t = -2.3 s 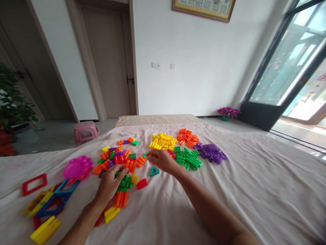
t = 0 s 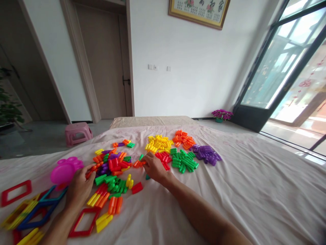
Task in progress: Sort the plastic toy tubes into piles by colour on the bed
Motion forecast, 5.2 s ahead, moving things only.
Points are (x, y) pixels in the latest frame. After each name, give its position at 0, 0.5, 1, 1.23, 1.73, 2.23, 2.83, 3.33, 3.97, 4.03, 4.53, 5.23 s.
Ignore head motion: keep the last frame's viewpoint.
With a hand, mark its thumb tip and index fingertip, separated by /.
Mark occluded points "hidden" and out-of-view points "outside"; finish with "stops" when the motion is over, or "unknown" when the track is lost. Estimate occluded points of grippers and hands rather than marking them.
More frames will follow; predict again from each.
yellow tube block: (129, 182) (129, 182) (129, 182) (129, 182) (135, 179) (136, 171) (140, 163) hidden hidden hidden hidden hidden
red tube block: (137, 188) (137, 188) (137, 188) (137, 188) (137, 188) (137, 188) (137, 188) (137, 188) (137, 188) (137, 188) (138, 180) (147, 165)
small orange tube block: (140, 164) (167, 140) hidden hidden hidden hidden hidden hidden hidden hidden hidden hidden
right hand: (145, 165)/(140, 163) (168, 145)/(168, 140) (160, 151)/(157, 147) (149, 162)/(144, 161) (139, 183)/(137, 175) (138, 176)/(139, 169) (142, 166)/(144, 160) (158, 150)/(160, 145) (137, 183)/(135, 176) (136, 190)/(134, 181) (138, 186)/(136, 179) (146, 169)/(145, 164)

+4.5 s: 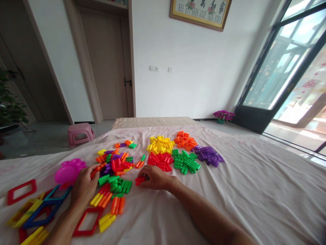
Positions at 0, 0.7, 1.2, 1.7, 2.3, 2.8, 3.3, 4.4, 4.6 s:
red tube block: (141, 180) (148, 165) (153, 162) (154, 163) (151, 165) hidden hidden hidden hidden
right hand: (140, 187)/(138, 180) (148, 170)/(147, 165) (152, 165)/(151, 162) (154, 165)/(153, 162) (147, 169)/(145, 162) (141, 168)/(140, 162) (144, 165)/(143, 162) (146, 166)/(144, 164) (147, 162)/(143, 159)

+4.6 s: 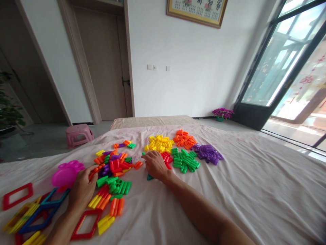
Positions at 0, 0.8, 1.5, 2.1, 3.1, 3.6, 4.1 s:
single green tube: (144, 154) (153, 152) (154, 152) (153, 154) (152, 158) (152, 159) (155, 153)
right hand: (146, 162)/(142, 159) (154, 153)/(153, 151) (153, 154)/(151, 151) (153, 156)/(150, 153) (152, 160)/(149, 157) (152, 161)/(148, 159) (155, 155)/(153, 152)

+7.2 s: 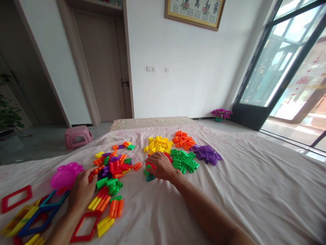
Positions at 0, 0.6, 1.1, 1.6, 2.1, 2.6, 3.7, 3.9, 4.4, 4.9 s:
single green tube: (117, 198) (117, 198) (117, 198) (117, 198) (117, 198) hidden (133, 183) (133, 181) (160, 155) hidden
orange tube block: (116, 209) (116, 209) (116, 209) (116, 209) (116, 209) (120, 206) (126, 190) stops
right hand: (148, 169)/(146, 164) (147, 164)/(148, 164) (178, 141)/(177, 143) (160, 151)/(159, 154) (131, 199)/(123, 187) (121, 218)/(115, 199) (133, 188)/(131, 184) (136, 184)/(132, 181) (161, 154)/(158, 153) (179, 145)/(176, 146)

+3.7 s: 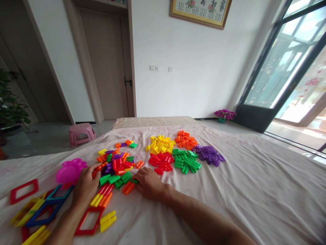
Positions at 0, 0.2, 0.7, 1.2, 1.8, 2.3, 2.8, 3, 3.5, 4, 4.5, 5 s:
single green tube: (134, 181) (135, 179) (162, 154) hidden hidden hidden hidden hidden hidden hidden hidden hidden
orange tube block: (128, 188) (128, 188) (128, 188) (128, 188) (128, 188) (128, 188) (129, 191) (130, 195) stops
small green tube block: (126, 177) (126, 177) (126, 177) (126, 177) (126, 177) (126, 177) (125, 181) (128, 184) (145, 163) (182, 146) hidden hidden
right hand: (135, 186)/(133, 182) (138, 182)/(135, 179) (163, 153)/(160, 153) (182, 145)/(179, 145) (141, 184)/(131, 183) (127, 190)/(124, 180) (131, 183)/(124, 178) (131, 186)/(125, 181) (145, 166)/(142, 160) (184, 148)/(180, 143) (159, 157)/(152, 156) (137, 184)/(133, 181)

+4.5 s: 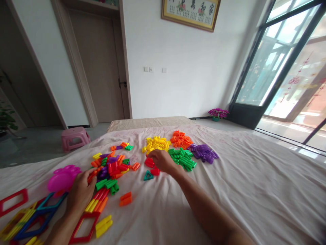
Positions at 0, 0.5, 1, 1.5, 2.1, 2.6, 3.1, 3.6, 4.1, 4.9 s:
long yellow tube block: (104, 226) (104, 226) (105, 225) (117, 197) (117, 201) stops
red square frame tile: (84, 227) (84, 227) (90, 224) (100, 210) stops
heap of mixed-colour tubes: (111, 167) (111, 167) (111, 167) (115, 170) (115, 170) (113, 174) (120, 171) (110, 179) (113, 184) (113, 190)
left hand: (95, 175)/(96, 169) (97, 176)/(99, 170) (98, 228)/(101, 191) (110, 186)/(114, 174) (110, 154)/(111, 153) (117, 150)/(119, 149) unknown
right hand: (154, 158)/(147, 157) (134, 186)/(129, 184) (134, 184)/(129, 184) (134, 183)/(128, 184) (139, 179)/(131, 180) (136, 176)/(131, 164) (135, 178)/(130, 169) (136, 180)/(128, 175) (145, 172)/(140, 161) (140, 171)/(135, 166)

